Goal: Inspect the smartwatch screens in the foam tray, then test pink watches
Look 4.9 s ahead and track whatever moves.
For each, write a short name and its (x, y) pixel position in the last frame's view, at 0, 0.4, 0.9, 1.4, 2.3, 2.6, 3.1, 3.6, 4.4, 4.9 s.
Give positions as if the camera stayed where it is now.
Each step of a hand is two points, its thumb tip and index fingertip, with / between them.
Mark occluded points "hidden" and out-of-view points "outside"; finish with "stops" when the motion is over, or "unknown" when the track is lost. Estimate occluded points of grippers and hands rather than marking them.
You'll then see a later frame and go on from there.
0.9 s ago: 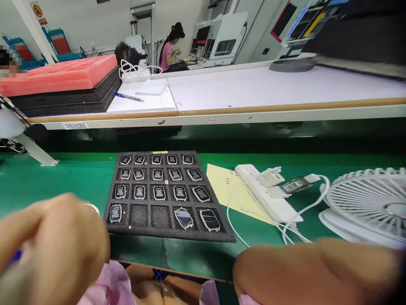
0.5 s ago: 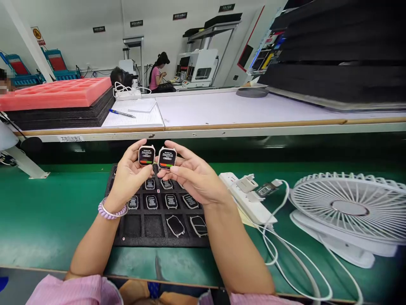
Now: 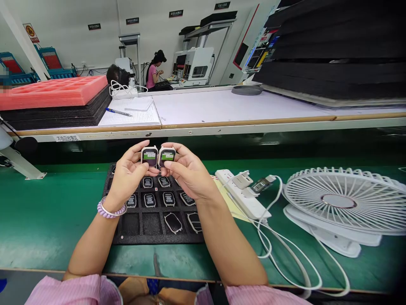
silver square smartwatch: (150, 157) (149, 157) (144, 123) (147, 94) (140, 117) (140, 120) (141, 125) (142, 130) (134, 137) (132, 188)
silver square smartwatch: (167, 157) (167, 157) (165, 122) (173, 95) (173, 116) (173, 118) (171, 122) (172, 124) (181, 128) (170, 177)
left hand: (152, 163)/(148, 142) (151, 159)/(149, 142) (140, 129)/(144, 104) (161, 113)/(147, 70) (157, 129)/(141, 93) (154, 131)/(143, 98) (152, 135)/(142, 102) (153, 134)/(145, 107) (136, 142)/(131, 110) unknown
right hand: (162, 164)/(163, 147) (159, 162)/(162, 147) (172, 105)/(161, 108) (171, 101)/(163, 79) (176, 121)/(166, 99) (174, 134)/(165, 103) (172, 137)/(164, 107) (171, 128)/(163, 108) (195, 130)/(176, 110) unknown

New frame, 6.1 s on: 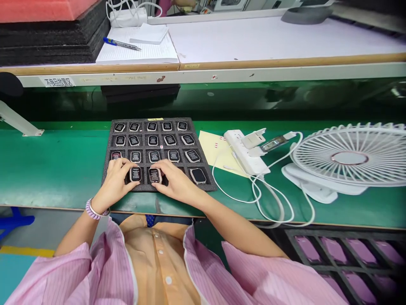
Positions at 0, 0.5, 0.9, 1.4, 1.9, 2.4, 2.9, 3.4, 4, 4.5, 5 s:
silver square smartwatch: hidden (178, 175) (189, 185) (144, 149) (146, 143) (149, 144) stops
silver square smartwatch: (199, 175) (199, 175) (198, 179) (177, 160) (164, 146) (170, 145) stops
left hand: (136, 180)/(137, 167) (169, 179)/(165, 171) (183, 184)/(186, 181) (158, 150)/(150, 140) (153, 147)/(152, 132) (152, 152)/(151, 136) stops
right hand: (153, 184)/(148, 169) (192, 166)/(195, 167) (193, 178)/(192, 176) (182, 158)/(173, 148) (168, 149)/(161, 136) (171, 147)/(161, 140) (172, 148)/(162, 140) (173, 147)/(163, 142) stops

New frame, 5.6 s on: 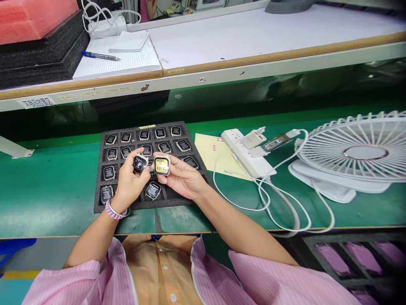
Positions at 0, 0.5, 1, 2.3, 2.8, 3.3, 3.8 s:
silver square smartwatch: (140, 164) (139, 163) (143, 160) (148, 164) stops
left hand: (145, 167)/(144, 150) (146, 167)/(143, 149) (149, 163)/(141, 146) (152, 167)/(146, 156) stops

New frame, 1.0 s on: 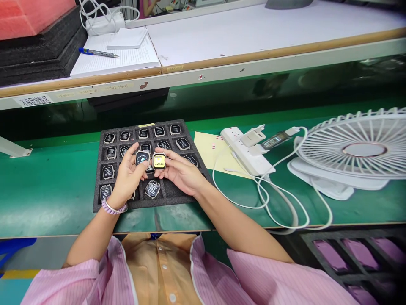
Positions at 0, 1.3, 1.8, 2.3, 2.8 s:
silver square smartwatch: (142, 159) (148, 163) stops
left hand: (149, 161)/(140, 145) (151, 166)/(145, 155) (150, 170)/(146, 154) (150, 166)/(147, 156) (150, 166)/(147, 156)
right hand: (160, 161)/(153, 151) (159, 170)/(157, 155) (160, 173)/(158, 154) (158, 165)/(157, 156) (160, 168)/(157, 156)

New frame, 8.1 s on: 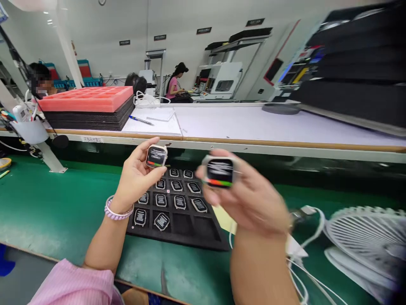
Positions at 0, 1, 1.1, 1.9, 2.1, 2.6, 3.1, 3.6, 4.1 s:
silver square smartwatch: (157, 156) (173, 160) (174, 162) (170, 160) (170, 158) (170, 131) (170, 132) (179, 120) (182, 116)
silver square smartwatch: (219, 172) (192, 164) (193, 165) (189, 163) (192, 163) (197, 135) (196, 134) (207, 123) (210, 120)
left hand: (168, 169)/(157, 141) (174, 164)/(176, 144) (176, 163)/(177, 145) (172, 165)/(172, 143) (170, 162)/(170, 144) (170, 141)/(169, 114) (180, 146)/(174, 111) (194, 132)/(183, 100) (201, 126)/(185, 95)
right hand: (212, 175)/(199, 151) (186, 166)/(186, 153) (187, 165)/(187, 154) (186, 166)/(186, 153) (199, 155)/(190, 150) (201, 126)/(192, 121) (194, 149)/(193, 118) (205, 139)/(202, 107) (205, 129)/(201, 100)

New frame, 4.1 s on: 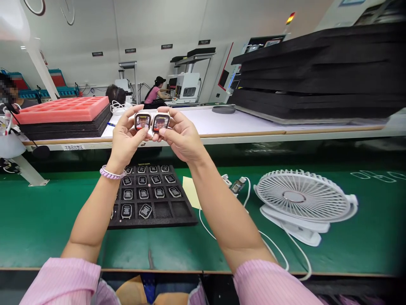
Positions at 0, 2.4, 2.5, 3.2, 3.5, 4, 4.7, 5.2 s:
silver square smartwatch: (143, 122) hidden (113, 150) (139, 156) stops
silver square smartwatch: (160, 124) hidden (181, 147) (155, 154) (155, 157) stops

